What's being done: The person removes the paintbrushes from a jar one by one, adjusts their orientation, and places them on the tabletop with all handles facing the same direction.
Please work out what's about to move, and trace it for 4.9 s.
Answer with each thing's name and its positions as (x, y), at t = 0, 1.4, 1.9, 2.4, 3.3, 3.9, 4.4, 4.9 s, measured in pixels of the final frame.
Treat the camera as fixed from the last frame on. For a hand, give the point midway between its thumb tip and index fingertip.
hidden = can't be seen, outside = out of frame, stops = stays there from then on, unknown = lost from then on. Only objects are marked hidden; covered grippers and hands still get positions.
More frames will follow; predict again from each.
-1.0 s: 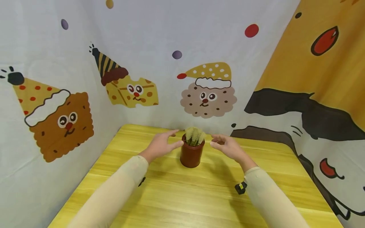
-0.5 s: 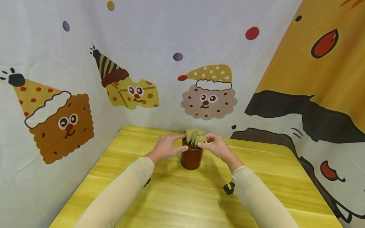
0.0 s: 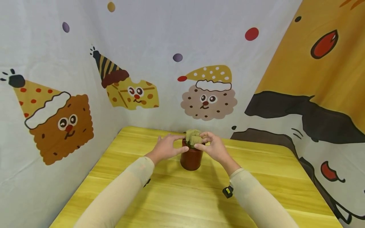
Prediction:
yellow-handled paintbrush: (196, 141) (219, 140) (211, 171) (209, 175) stops
right hand: (197, 141) (227, 124) (214, 153) (211, 159) (212, 157) (207, 137) (202, 136) (201, 138)

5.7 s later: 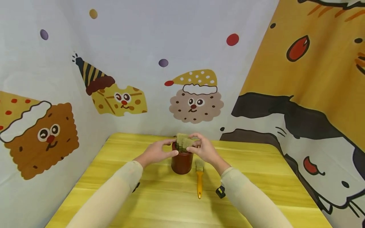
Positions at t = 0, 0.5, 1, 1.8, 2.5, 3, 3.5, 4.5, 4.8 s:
yellow-handled paintbrush: (186, 144) (188, 143) (199, 131) (211, 154) (210, 162) (210, 166) (209, 169) (207, 180) (208, 180)
right hand: (188, 143) (192, 135) (207, 117) (215, 139) (213, 145) (213, 148) (211, 152) (210, 164) (210, 164)

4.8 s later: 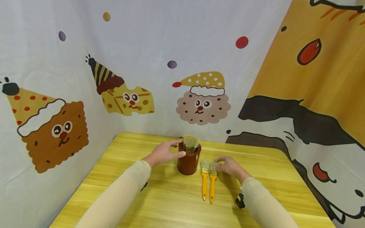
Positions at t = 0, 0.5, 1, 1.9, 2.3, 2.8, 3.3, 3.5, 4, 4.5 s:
narrow yellow-handled paintbrush: hidden hidden hidden hidden (196, 144) (197, 143) (197, 139) (198, 137) (209, 130) (223, 142)
right hand: (215, 166) (215, 166) (212, 147) (196, 140) (195, 140) (195, 137) (199, 128) (201, 123) (218, 114) (230, 126)

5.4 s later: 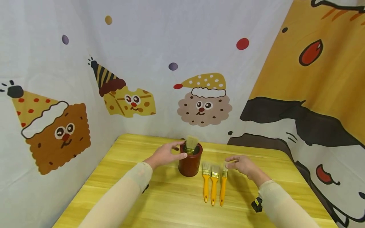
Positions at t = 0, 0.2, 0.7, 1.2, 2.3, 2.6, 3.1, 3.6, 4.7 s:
right hand: (227, 164) (226, 168) (225, 170) (224, 171) (223, 154) (212, 143) (196, 142) (191, 141) (190, 134)

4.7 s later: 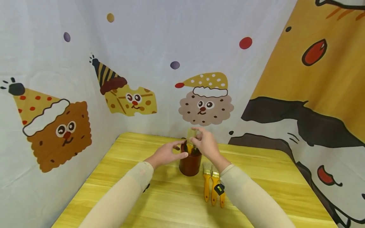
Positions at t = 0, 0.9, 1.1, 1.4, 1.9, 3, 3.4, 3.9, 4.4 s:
yellow-handled paintbrush: (190, 142) (232, 138) (238, 148) (242, 160) (236, 178) (231, 187) stops
right hand: (191, 133) (239, 124) (244, 134) (245, 145) (238, 159) (232, 171) stops

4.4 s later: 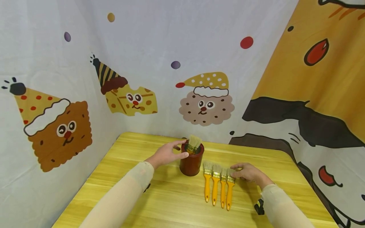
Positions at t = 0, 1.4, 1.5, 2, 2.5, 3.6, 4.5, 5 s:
wide yellow-handled paintbrush: (193, 146) (193, 146) (193, 146) (192, 146) (190, 145) (195, 147) (209, 131) (232, 137)
right hand: (232, 171) (202, 139) (201, 139) (198, 138) (193, 138) (195, 143) (221, 116) (241, 119)

